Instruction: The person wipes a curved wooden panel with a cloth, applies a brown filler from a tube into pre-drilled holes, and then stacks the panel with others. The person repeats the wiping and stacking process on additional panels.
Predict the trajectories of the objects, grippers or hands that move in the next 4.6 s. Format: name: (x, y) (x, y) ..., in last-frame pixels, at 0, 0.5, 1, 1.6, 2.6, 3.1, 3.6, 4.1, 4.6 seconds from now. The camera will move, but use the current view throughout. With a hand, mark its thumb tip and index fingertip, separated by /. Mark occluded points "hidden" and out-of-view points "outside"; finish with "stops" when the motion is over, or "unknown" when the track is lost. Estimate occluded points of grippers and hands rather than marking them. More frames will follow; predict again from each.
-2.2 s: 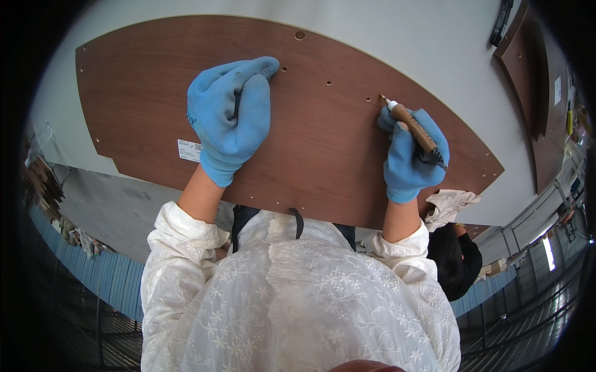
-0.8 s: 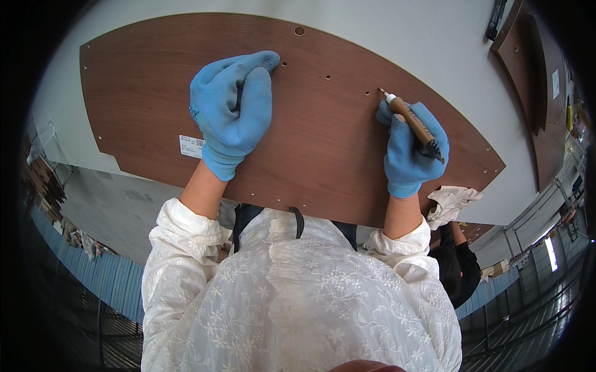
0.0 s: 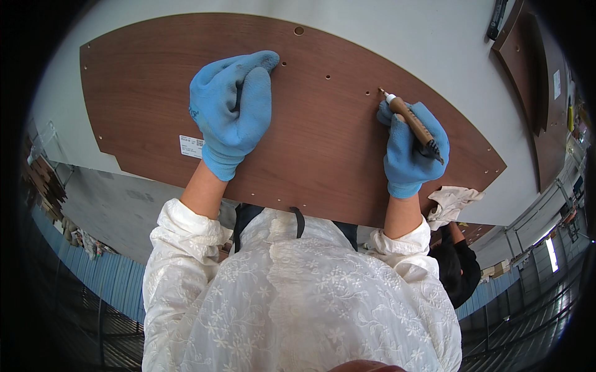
brown filler tube with white nozzle: (413, 124) (439, 136) (414, 193) (413, 186) (403, 128) (410, 145) (404, 109) (468, 147) (424, 141)
left hand: (260, 71)/(271, 59) (246, 99)/(269, 82) (284, 143)/(341, 141) (314, 140)/(354, 138) (354, 151)/(370, 143) (376, 181)/(379, 152) (273, 73)/(277, 60) stops
right hand: (394, 111)/(407, 106) (426, 137)/(431, 109) (383, 206)/(410, 159) (378, 191)/(407, 153) (394, 143)/(389, 127) (389, 129)/(412, 115) (386, 109)/(404, 94) (455, 126)/(467, 123) (421, 141)/(425, 122)

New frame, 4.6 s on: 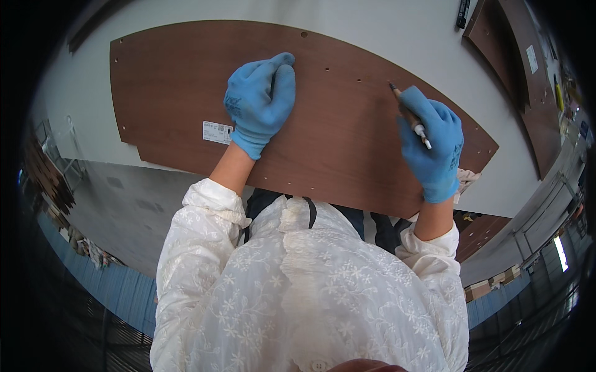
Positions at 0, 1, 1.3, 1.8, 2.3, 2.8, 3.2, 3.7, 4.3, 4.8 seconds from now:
large brown wooden panel with drilled holes: (297, 110) (297, 110) (297, 110) (297, 110) (297, 110) (297, 110) (297, 110) (295, 175) (334, 231) (460, 249)
brown filler tube with white nozzle: (410, 114) (462, 66) (485, 77) (548, 52) hidden hidden hidden hidden hidden hidden
crumpled beige wiping cloth: (467, 180) (467, 180) (467, 180) (467, 180) (467, 180) (493, 178) (499, 177) (499, 177) (499, 177) hidden
left hand: (288, 67)/(290, 59) (290, 71)/(292, 61) (283, 71)/(286, 61) (273, 71)/(273, 63) (271, 67)/(269, 61) (244, 75)/(241, 64) (190, 160)/(195, 158) (192, 156)/(207, 142) (188, 189)/(198, 165) (336, 303)/(359, 271)
right hand: (408, 117)/(406, 97) (445, 63)/(457, 45) (473, 73)/(490, 62) (546, 55)/(550, 51) (527, 128)/(542, 123) (487, 165)/(499, 159) (452, 199)/(463, 207) (432, 217)/(418, 214) (431, 250)/(415, 250) (437, 264)/(424, 258)

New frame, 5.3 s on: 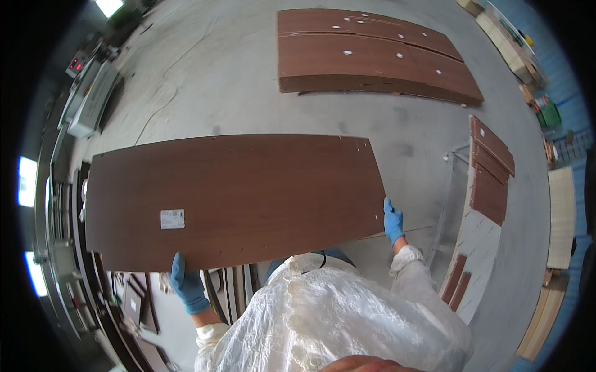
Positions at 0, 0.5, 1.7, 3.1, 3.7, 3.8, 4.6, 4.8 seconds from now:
large brown wooden panel with drilled holes: (236, 199) (352, 107) (454, 60) (480, 80) (478, 81) (476, 79) (453, 70) (453, 70)
left hand: (178, 260)/(174, 249) (311, 94)/(308, 89) (441, 43)/(438, 42) (473, 72)/(471, 72) (477, 78)/(476, 78) (474, 77)/(473, 77) (443, 75)/(441, 73) (440, 75)/(437, 73)
right hand: (384, 199)/(383, 218) (440, 176)/(434, 192) (494, 104)/(493, 113) (504, 89)/(502, 92) (498, 88)/(499, 94) (496, 87)/(498, 93) (476, 78)/(477, 81) (476, 78)/(476, 81)

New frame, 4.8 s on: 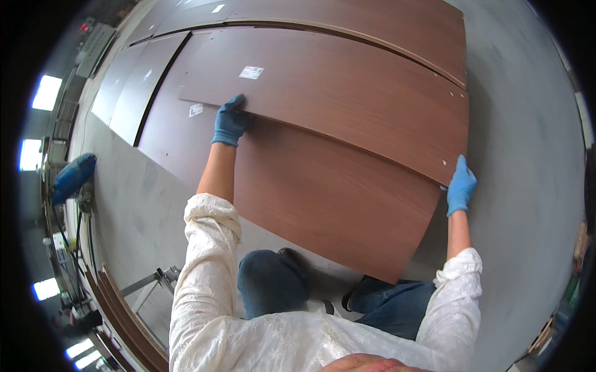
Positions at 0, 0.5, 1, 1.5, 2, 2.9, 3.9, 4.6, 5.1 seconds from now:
large brown wooden panel with drilled holes: (326, 86) (318, 96) (315, 90) (314, 89) (317, 94) (326, 104) (318, 83) (321, 95) (322, 98)
left hand: (241, 103)/(243, 94) (234, 108)/(241, 102) (233, 114)/(239, 106) (237, 110)/(246, 121) (236, 115)/(240, 131) (229, 120)/(230, 127) (229, 114)/(234, 120) (204, 126)/(206, 126) (199, 122)/(199, 123)
right hand: (463, 155)/(455, 170) (471, 167)/(462, 171) (469, 162)/(462, 168) (465, 166)/(462, 177) (466, 180)/(467, 192) (466, 182)/(465, 193) (462, 178)/(464, 188) (451, 177)/(456, 194) (449, 174)/(458, 191)

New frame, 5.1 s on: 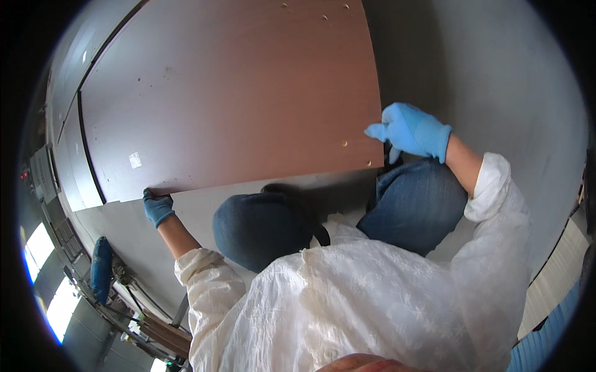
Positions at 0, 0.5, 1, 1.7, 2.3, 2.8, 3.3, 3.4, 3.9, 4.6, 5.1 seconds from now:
large brown wooden panel with drilled holes: (200, 116) (198, 109) (207, 107) (213, 99) (213, 93) (212, 94) (216, 114) (214, 122) (213, 137) (206, 139) (206, 139)
left hand: (145, 188)/(147, 185) (166, 188)/(163, 188) (165, 183)/(172, 183) (164, 183)/(171, 185) (155, 189)/(161, 188) (154, 185)/(160, 186) (154, 192)/(158, 185) (149, 195)/(153, 189) (274, 121)/(262, 89) (305, 143)/(275, 101) (284, 271)/(269, 248)
right hand: (369, 131)/(391, 144) (370, 135)/(388, 139) (379, 148)/(403, 144) (368, 170)/(340, 148) (365, 168)/(339, 151) (366, 169)/(340, 152) (355, 185)/(331, 163) (350, 190)/(329, 165) (368, 90)/(366, 82) (386, 112)/(389, 84) (406, 215)/(394, 204)

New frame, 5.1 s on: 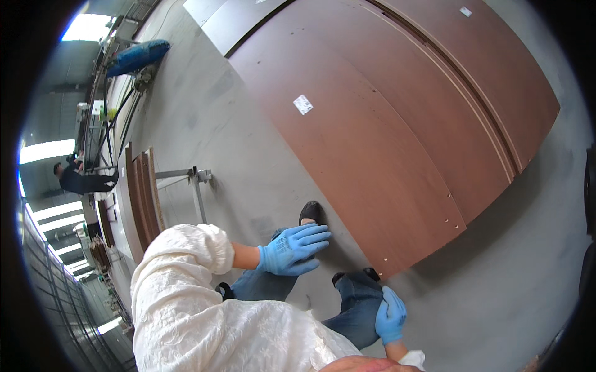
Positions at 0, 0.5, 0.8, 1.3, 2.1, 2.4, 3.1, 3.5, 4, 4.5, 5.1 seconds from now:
left hand: (316, 262)/(327, 243) (269, 288)/(273, 287) (149, 226)/(182, 242) (94, 84)/(100, 104) (108, 45)/(113, 49) (111, 68)/(114, 73) (105, 90)/(107, 92) (100, 91)/(101, 92) (96, 116)/(97, 117) (89, 114)/(90, 115) (88, 113)/(90, 113)
right hand: (384, 302)/(386, 292) (336, 257)/(342, 248) (164, 116)/(198, 119) (123, 59)/(132, 68) (167, 18)/(173, 23) (166, 23)/(169, 24) (126, 43)/(129, 43) (104, 58)/(105, 58) (97, 81)/(97, 78) (99, 80)/(99, 77) (92, 87)/(92, 83)

